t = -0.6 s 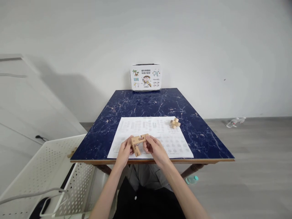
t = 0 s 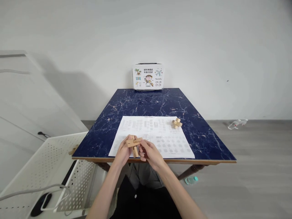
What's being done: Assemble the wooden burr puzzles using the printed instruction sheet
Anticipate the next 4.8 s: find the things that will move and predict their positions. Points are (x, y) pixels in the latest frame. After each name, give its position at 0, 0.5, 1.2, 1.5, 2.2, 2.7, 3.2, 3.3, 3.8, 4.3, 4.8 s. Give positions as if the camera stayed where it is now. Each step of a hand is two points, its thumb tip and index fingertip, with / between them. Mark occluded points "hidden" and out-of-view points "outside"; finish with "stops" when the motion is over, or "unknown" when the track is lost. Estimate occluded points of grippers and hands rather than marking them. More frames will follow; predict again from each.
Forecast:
darker wooden cross burr puzzle: (135, 148) (135, 146) (140, 146) (158, 139) (185, 132) stops
left hand: (133, 136)/(136, 142) (134, 134)/(138, 140) (139, 134)/(142, 138) (131, 130)/(133, 132) (125, 139)/(125, 141) stops
right hand: (140, 139)/(140, 147) (141, 141)/(142, 150) (147, 142)/(149, 152) (164, 140)/(163, 147) (178, 136)/(176, 140) (169, 140)/(169, 144) (170, 140)/(171, 145) stops

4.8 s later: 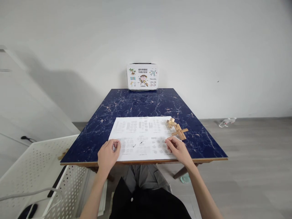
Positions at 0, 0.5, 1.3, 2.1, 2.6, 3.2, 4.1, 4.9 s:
small pale wooden burr puzzle: (172, 123) (172, 123) (172, 123) (172, 123) (172, 123) (172, 123) (169, 124) (145, 141)
left hand: (118, 143)/(119, 145) (117, 144)/(118, 146) (116, 145)/(117, 148) (117, 144)/(117, 148) (117, 144)/(117, 148) (117, 145)/(117, 149) (117, 144)/(117, 149) (136, 147)/(133, 140)
right hand: (166, 140)/(167, 146) (166, 140)/(167, 145) (166, 141)/(167, 146) (166, 141)/(167, 146) (165, 138)/(165, 132) (167, 135)/(171, 127) (166, 132)/(165, 127) (153, 146)/(149, 142)

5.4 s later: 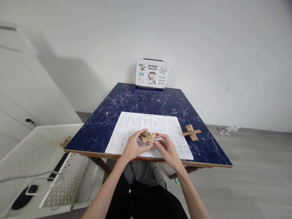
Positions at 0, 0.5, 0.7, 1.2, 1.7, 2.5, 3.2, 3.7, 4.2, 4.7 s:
small pale wooden burr puzzle: (150, 138) (149, 142) (149, 142) (149, 139) (150, 140) (150, 141) (150, 143) (152, 143) (152, 141) (153, 146)
left hand: (152, 146)/(149, 131) (151, 149)/(150, 135) (152, 149)/(150, 135) (150, 145)/(150, 134) (153, 148)/(150, 135) (151, 148)/(151, 134) (154, 151)/(152, 139) (153, 149)/(154, 138) (152, 146)/(153, 139) (152, 147)/(152, 146)
right hand: (157, 142)/(156, 138) (156, 141)/(154, 139) (155, 141)/(154, 139) (151, 146)/(151, 147) (155, 143)/(153, 144) (156, 141)/(155, 145) (157, 142)/(153, 142) (158, 142)/(155, 141) (155, 147)/(156, 134) (154, 154)/(150, 140)

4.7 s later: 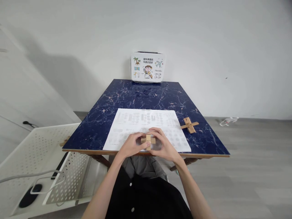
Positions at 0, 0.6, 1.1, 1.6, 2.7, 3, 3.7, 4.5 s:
small pale wooden burr puzzle: (148, 141) (145, 131) (147, 135) (148, 133) (160, 131) (144, 121) (121, 118) (118, 118)
left hand: (149, 142)/(149, 141) (146, 136)/(145, 128) (150, 145)/(147, 131) (148, 141)/(146, 128) (163, 138)/(161, 128) (148, 126)/(145, 118) (128, 124)/(122, 116) (136, 132)/(135, 134)
right hand: (151, 149)/(146, 135) (153, 136)/(157, 125) (152, 136)/(152, 132) (163, 128)/(163, 132) (168, 129)/(167, 126) (167, 130)/(166, 127) (166, 130)/(165, 127) (179, 127)/(188, 123)

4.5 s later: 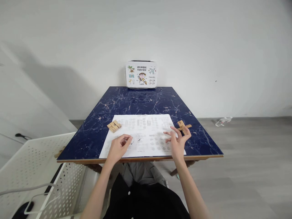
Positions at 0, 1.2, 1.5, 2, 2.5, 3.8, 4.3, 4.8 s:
darker wooden cross burr puzzle: (184, 128) (152, 140) (150, 142) stops
left hand: (132, 138)/(132, 141) (149, 154)/(145, 132) (153, 157)/(153, 134) (154, 156)/(151, 134) (154, 158)/(151, 135) (153, 154)/(151, 134) (154, 155)/(150, 135) (153, 158)/(150, 133)
right hand: (173, 131)/(182, 127) (157, 142)/(160, 147) (156, 144)/(161, 148) (154, 143)/(154, 141) (155, 143)/(154, 140) (156, 139)/(154, 136) (155, 141)/(154, 142) (156, 138)/(157, 139)

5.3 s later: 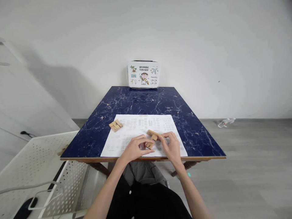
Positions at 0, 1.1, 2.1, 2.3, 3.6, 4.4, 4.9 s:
darker wooden cross burr puzzle: (151, 139) (154, 136) (154, 128) (145, 121) (125, 119) (119, 120) (119, 120)
left hand: (154, 152)/(154, 143) (148, 135)/(144, 140) (157, 131)/(156, 123) (147, 123)/(146, 117) (129, 121)/(125, 114) (129, 139)/(131, 137) (126, 136)/(127, 135)
right hand: (161, 136)/(162, 138) (163, 133)/(161, 133) (165, 132)/(165, 130) (164, 133)/(165, 131) (162, 134)/(163, 132) (162, 137)/(161, 136) (163, 136)/(162, 138)

